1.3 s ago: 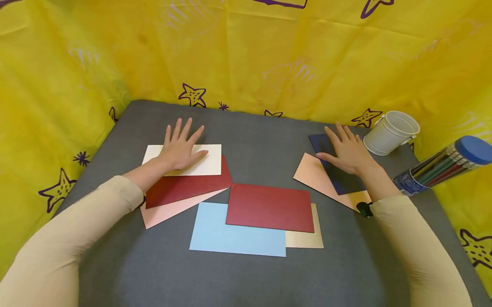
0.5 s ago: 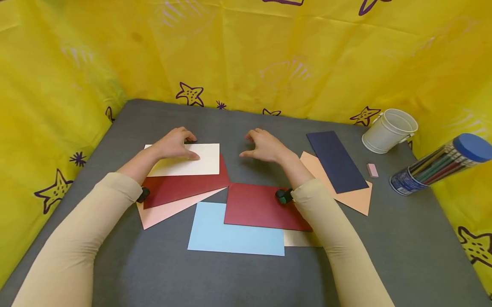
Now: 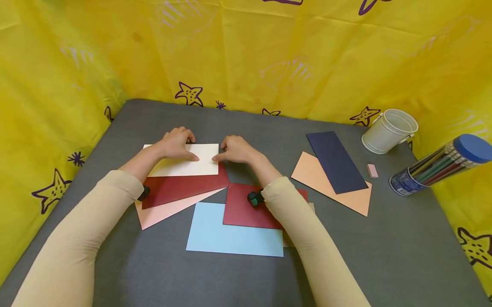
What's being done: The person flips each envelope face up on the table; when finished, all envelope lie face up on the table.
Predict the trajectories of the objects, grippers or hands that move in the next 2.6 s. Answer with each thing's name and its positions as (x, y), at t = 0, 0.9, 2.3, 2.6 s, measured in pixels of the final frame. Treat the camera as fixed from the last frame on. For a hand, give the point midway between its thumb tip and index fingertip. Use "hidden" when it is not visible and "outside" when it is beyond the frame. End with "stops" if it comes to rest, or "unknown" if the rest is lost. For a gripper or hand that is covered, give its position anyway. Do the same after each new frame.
white envelope: (181, 159) (181, 159) (237, 132) (246, 126)
left hand: (192, 150) (192, 150) (196, 129) (206, 124)
right hand: (216, 158) (211, 156) (272, 132) (281, 127)

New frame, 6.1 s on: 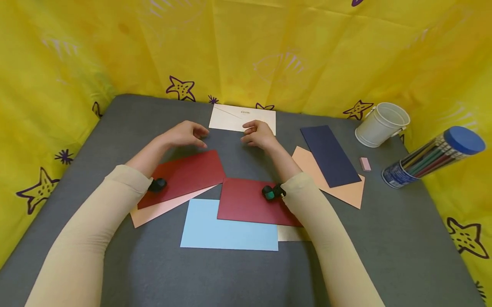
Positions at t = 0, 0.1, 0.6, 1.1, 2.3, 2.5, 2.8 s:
dark red envelope: (181, 177) (181, 177) (181, 177) (183, 178) (205, 151) (216, 147) (226, 140)
left hand: (204, 139) (204, 142) (203, 157) (200, 160) (184, 146) (183, 144) (190, 137)
right hand: (239, 133) (233, 136) (216, 155) (215, 162) (236, 144) (245, 140) (258, 133)

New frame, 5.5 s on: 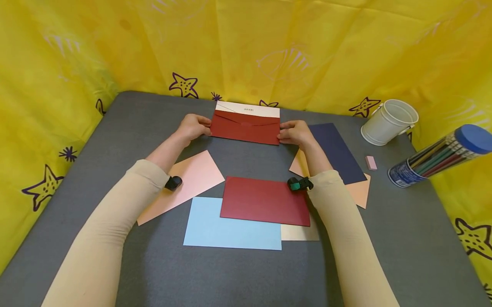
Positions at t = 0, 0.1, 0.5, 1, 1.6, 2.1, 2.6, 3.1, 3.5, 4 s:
pink envelope: (180, 186) (180, 186) (180, 186) (180, 186) (180, 186) (180, 186) (178, 184) (182, 176) (190, 161) (223, 145)
left hand: (207, 127) (208, 126) (208, 126) (206, 126) (199, 144) (198, 157) (199, 158) (204, 150) (198, 141) (191, 134)
right hand: (276, 130) (277, 130) (277, 128) (279, 123) (238, 142) (213, 162) (211, 172) (216, 165) (223, 150) (257, 139)

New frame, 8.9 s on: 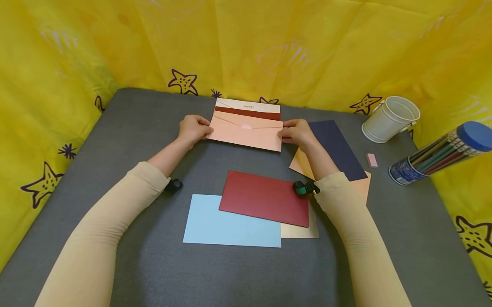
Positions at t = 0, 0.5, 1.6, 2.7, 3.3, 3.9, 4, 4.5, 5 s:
dark red envelope: (264, 198) (264, 198) (264, 198) (265, 199) (265, 186) (258, 146) (257, 142) (254, 127) (247, 136)
left hand: (208, 127) (204, 130) (243, 163) (231, 182) (230, 164) (223, 139) (220, 136) (212, 122) (206, 124)
right hand: (278, 128) (277, 127) (280, 150) (293, 192) (293, 175) (295, 145) (294, 145) (291, 136) (286, 137)

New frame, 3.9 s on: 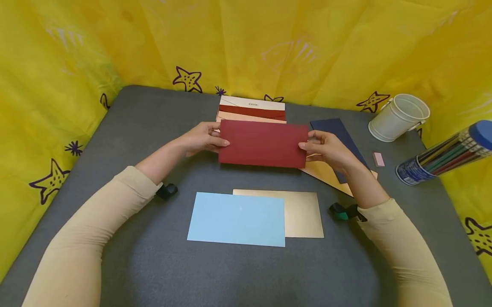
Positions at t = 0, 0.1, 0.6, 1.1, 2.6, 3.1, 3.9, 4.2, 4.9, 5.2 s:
dark red envelope: (263, 144) (262, 140) (259, 125) (252, 134) (248, 140) stops
gold envelope: (290, 213) (290, 213) (290, 213) (290, 213) (290, 213) (290, 213) (290, 213) (290, 213) (290, 210) (281, 200)
left hand: (228, 137) (224, 134) (216, 120) (210, 122) (215, 133) (235, 149) (259, 189) (255, 194) (253, 193) (251, 185)
right hand: (300, 143) (299, 144) (296, 135) (291, 136) (279, 143) (281, 150) (296, 192) (298, 197) (298, 196) (298, 188)

